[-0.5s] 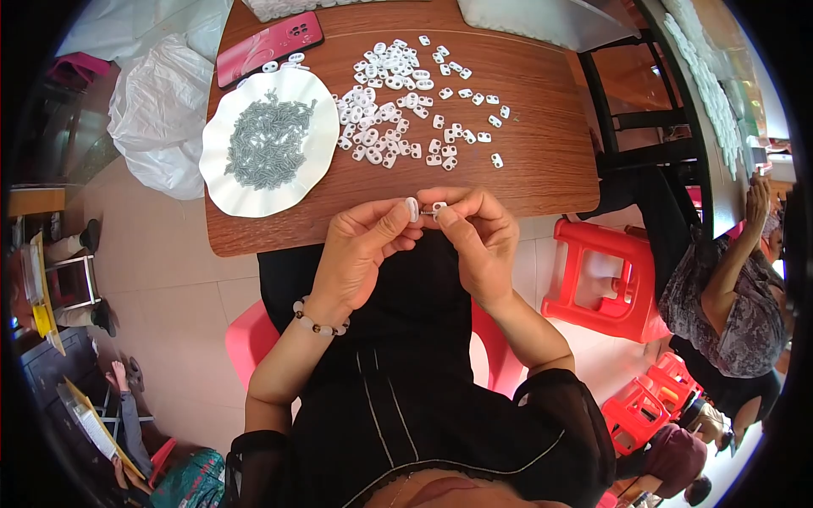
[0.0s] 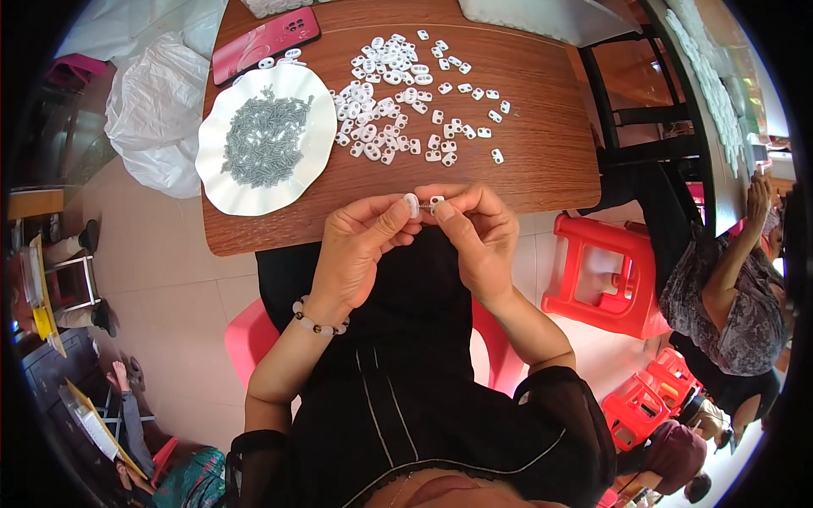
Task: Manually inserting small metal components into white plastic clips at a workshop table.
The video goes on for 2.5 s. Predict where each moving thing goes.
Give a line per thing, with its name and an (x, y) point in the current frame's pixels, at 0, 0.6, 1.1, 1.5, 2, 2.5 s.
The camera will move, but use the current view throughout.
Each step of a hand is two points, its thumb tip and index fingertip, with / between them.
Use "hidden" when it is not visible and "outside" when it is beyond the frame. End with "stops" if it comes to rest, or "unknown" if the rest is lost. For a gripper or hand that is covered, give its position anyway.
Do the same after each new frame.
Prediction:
white oval plastic clip housing: (411, 205) (411, 204) (412, 208) (411, 216) (407, 239) (403, 242)
white two-hole plastic insert: (437, 203) (436, 203) (426, 207) (424, 220) (417, 248) (414, 248)
right hand: (445, 208)/(443, 211) (444, 209)/(442, 211) (435, 214)/(435, 214) (423, 232)/(429, 239) (414, 263)/(398, 220) (411, 262)/(396, 227)

